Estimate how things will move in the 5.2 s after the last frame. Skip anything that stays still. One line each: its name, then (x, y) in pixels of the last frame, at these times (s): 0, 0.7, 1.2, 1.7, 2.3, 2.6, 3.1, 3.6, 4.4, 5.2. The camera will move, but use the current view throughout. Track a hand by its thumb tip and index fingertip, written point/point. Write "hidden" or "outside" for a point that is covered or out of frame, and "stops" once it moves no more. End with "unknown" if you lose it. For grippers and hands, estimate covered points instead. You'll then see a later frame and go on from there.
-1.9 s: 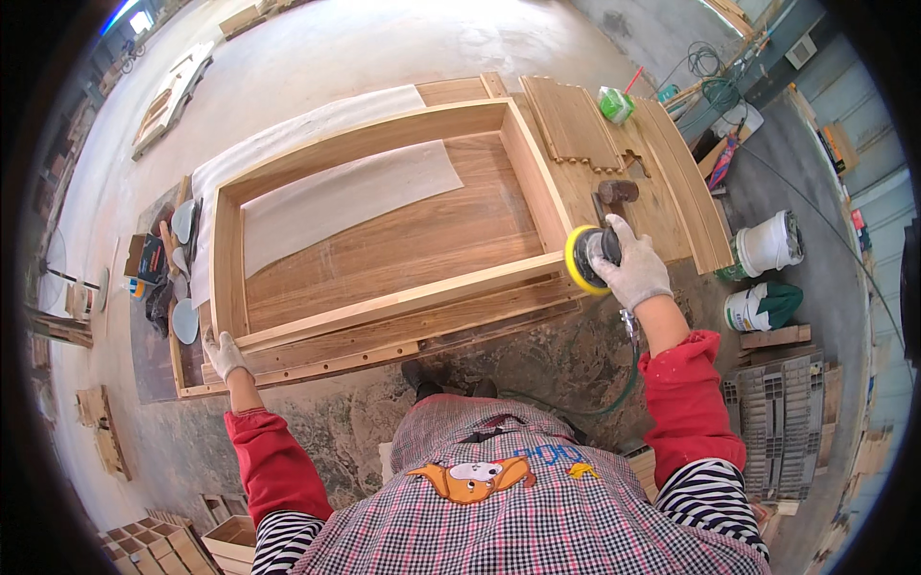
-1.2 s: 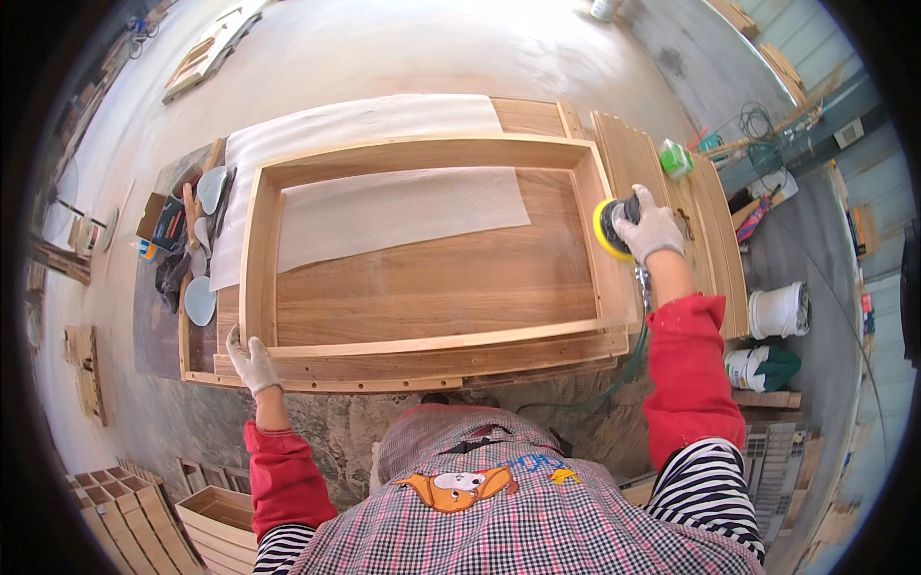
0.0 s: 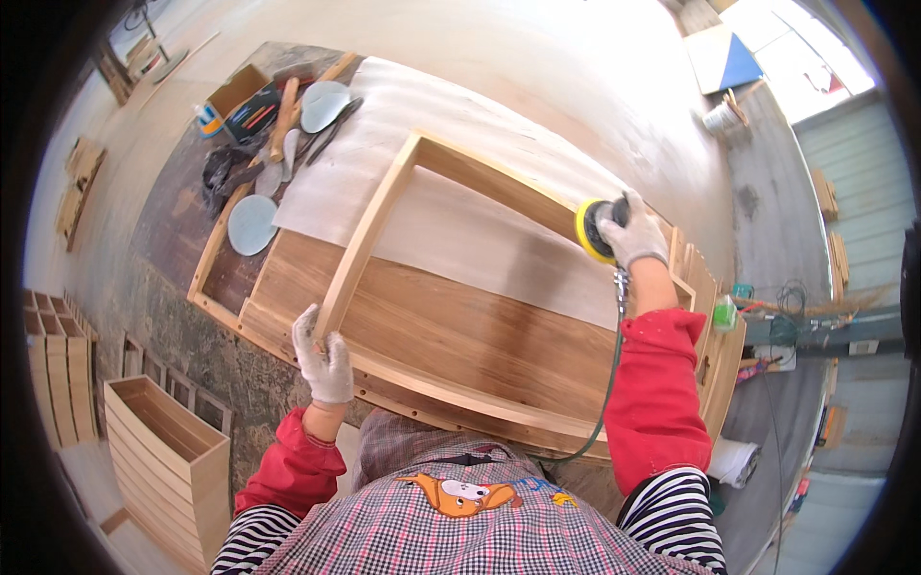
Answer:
rectangular wooden drawer frame: (497, 295) (450, 302) (451, 312) (480, 318) (543, 311) (542, 306) (533, 297) (516, 295) (489, 285) (487, 311)
yellow and black air sander: (602, 229) (431, 135) (351, 244) (305, 360) (595, 445) (659, 457) (675, 395) (691, 296) (533, 197) (389, 174)
left hand: (328, 339)/(313, 309) (346, 336)/(322, 308) (298, 329)/(305, 301) (275, 326)/(307, 303) (261, 308)/(281, 289) (266, 304)/(278, 284) (281, 309)/(282, 293) (284, 327)/(284, 309) (325, 344)/(323, 319) (324, 340)/(332, 315)
right hand: (607, 219)/(630, 190) (425, 118)/(448, 82) (355, 240)/(350, 192) (315, 372)/(293, 329) (595, 454)/(614, 421) (662, 459)/(689, 439) (681, 393)/(704, 373) (700, 287)/(719, 275) (536, 186)/(556, 152) (387, 163)/(397, 122)

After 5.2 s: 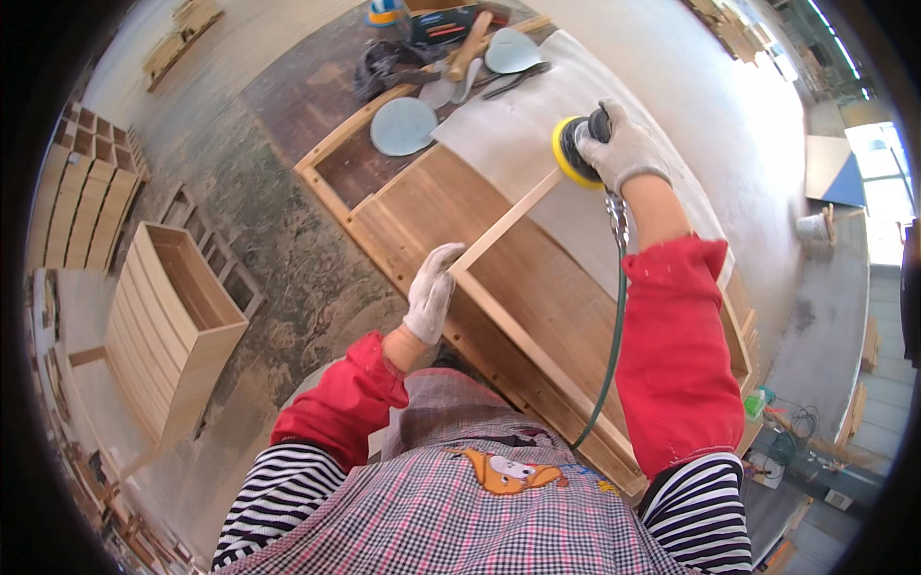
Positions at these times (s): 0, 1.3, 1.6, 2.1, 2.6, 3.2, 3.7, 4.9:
rectangular wooden drawer frame: (593, 309) (643, 334) (643, 334) (640, 328) (632, 330) (632, 326) (627, 309) (612, 330)
yellow and black air sander: (581, 148) (641, 467) (662, 497) (698, 449) (744, 375) (720, 422) (671, 495) (699, 480)
left hand: (448, 272)/(462, 251) (546, 364)/(563, 341) (632, 427)/(634, 412) (631, 432)/(615, 421) (626, 435)/(612, 428) (626, 423)/(613, 415) (614, 400)/(604, 391) (631, 412)/(618, 403)
right hand: (588, 139)/(605, 107) (640, 484)/(668, 461) (660, 508)/(690, 493) (702, 459)/(727, 442) (753, 377)/(768, 367) (723, 433)/(742, 413) (672, 512)/(685, 493) (706, 438)/(717, 426)

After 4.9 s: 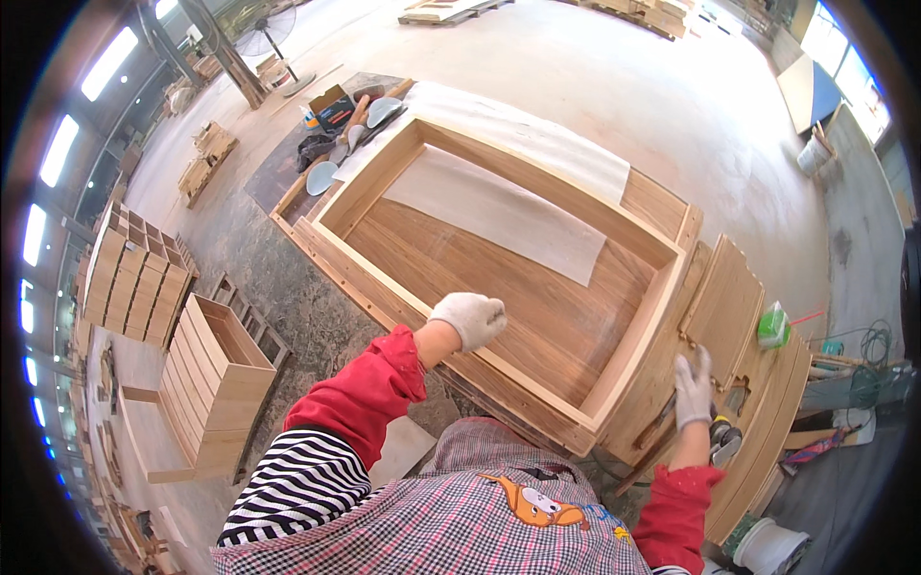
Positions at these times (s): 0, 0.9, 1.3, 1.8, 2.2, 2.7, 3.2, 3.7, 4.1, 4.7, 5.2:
rectangular wooden drawer frame: (497, 266) (500, 248) (506, 252) (601, 230) (663, 126) (604, 113) (568, 119) (509, 188) (500, 220) (547, 266) (638, 266)
yellow and black air sander: (724, 438) (724, 438) (724, 438) (724, 438) (724, 438) (724, 438) (724, 438) (724, 438) (721, 434) (713, 452) (506, 404)
left hand: (504, 319)/(495, 318) (477, 393)/(493, 371) (467, 392)/(494, 367) (455, 221)/(404, 68) outside/(421, 31) (189, 65)/(279, 109) (248, 235)/(319, 233) (335, 268)/(363, 279) (311, 260)/(334, 283) (351, 279)/(409, 276) (383, 227)/(456, 215)
right hand: (682, 364)/(702, 350) (644, 375)/(669, 356) (637, 389)/(672, 367) (864, 356)/(895, 336) unknown

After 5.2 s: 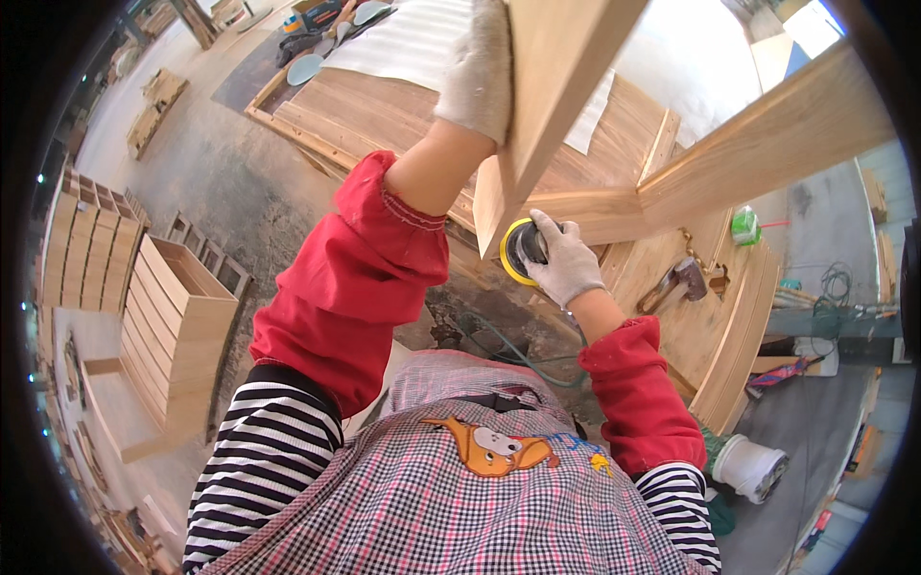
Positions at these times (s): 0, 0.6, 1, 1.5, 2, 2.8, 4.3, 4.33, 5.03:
rectangular wooden drawer frame: (648, 115) (634, 96) (642, 96) (642, 107) (638, 111) (618, 36) (738, 94) (713, 82) (631, 131)
yellow and black air sander: (527, 250) (517, 236) (517, 223) (518, 224) (549, 244) (685, 334) (715, 315) stops
left hand: (477, 5)/(527, 21) (472, 3)/(532, 22) (481, 24)/(519, 52) (467, 19)/(521, 47) (445, 26)/(515, 51) (412, 51)/(468, 62) outside outside outside/(352, 10)
right hand: (532, 262)/(541, 213) (519, 243)/(512, 200) (521, 230)/(510, 189) (518, 231)/(508, 191) (554, 258)/(549, 216) (684, 326)/(708, 324) (664, 218)/(654, 211) (660, 227)/(649, 220) (601, 256)/(594, 255)

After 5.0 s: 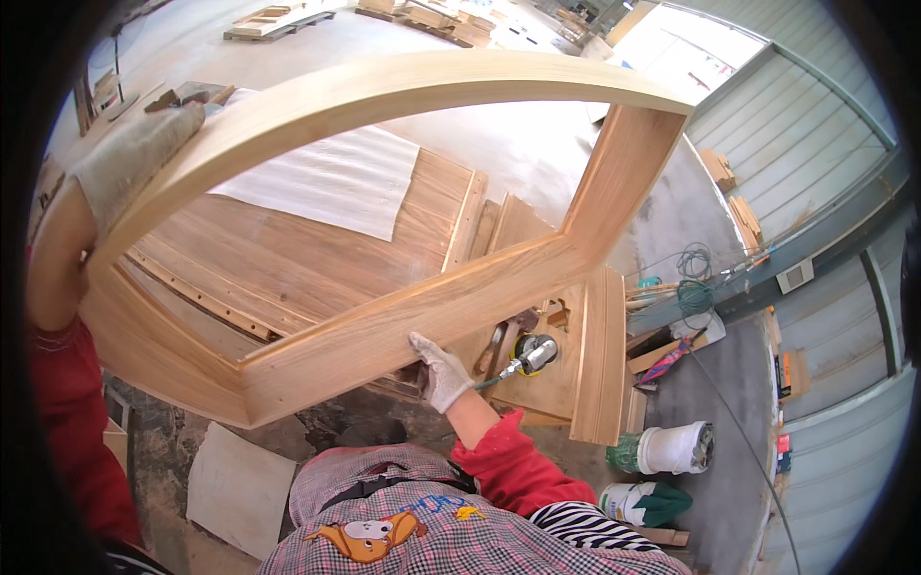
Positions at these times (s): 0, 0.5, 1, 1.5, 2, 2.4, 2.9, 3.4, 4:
rectangular wooden drawer frame: (396, 223) (345, 244) (233, 373) (242, 474) outside outside outside outside outside
yellow and black air sander: (537, 352) (537, 352) (537, 352) (537, 352) (537, 357) hidden hidden hidden (657, 551)
left hand: (129, 135)/(145, 173) (137, 311)/(161, 285) unknown
right hand: (415, 338)/(411, 337) (381, 373)/(379, 376) (348, 409)/(345, 390) (466, 339)/(461, 319) (527, 325)/(550, 313) (512, 340)/(526, 309) (542, 360)/(551, 326) (629, 478)/(646, 452) (624, 528)/(620, 530)

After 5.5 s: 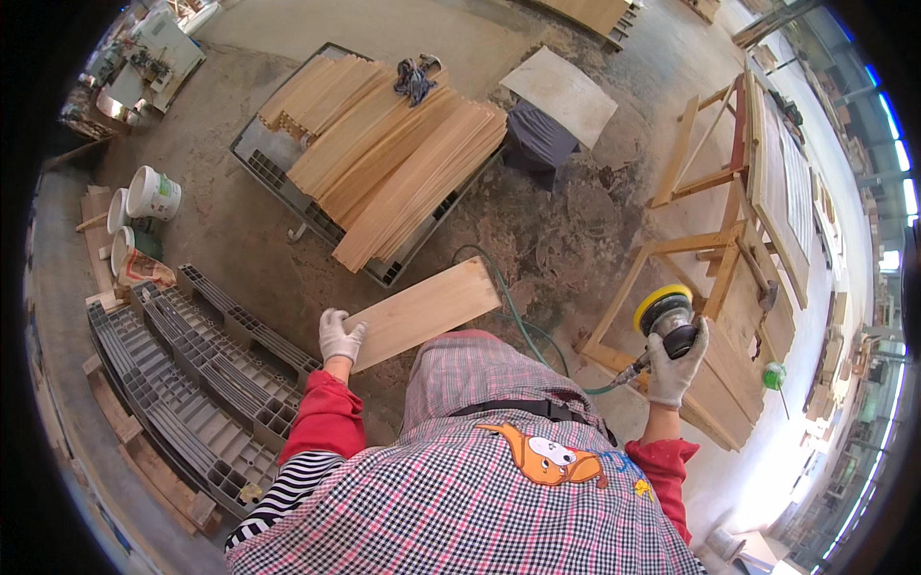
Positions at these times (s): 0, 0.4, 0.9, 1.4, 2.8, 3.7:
rectangular wooden drawer frame: (417, 316) (439, 306) (511, 225) (670, 110) (714, 63) (694, 57)
yellow and black air sander: (668, 318) (670, 296) (795, 275) (785, 291) hidden hidden
left hand: (363, 323)/(345, 315) (416, 302)/(396, 299) (480, 194)/(456, 204) (658, 57)/(644, 62) (712, 48)/(698, 46) (695, 51)/(684, 49)
right hand: (657, 338)/(701, 320) (649, 325)/(696, 305) (775, 292)/(796, 304) (771, 301)/(786, 312) (774, 155)/(782, 161) (745, 102)/(760, 110)

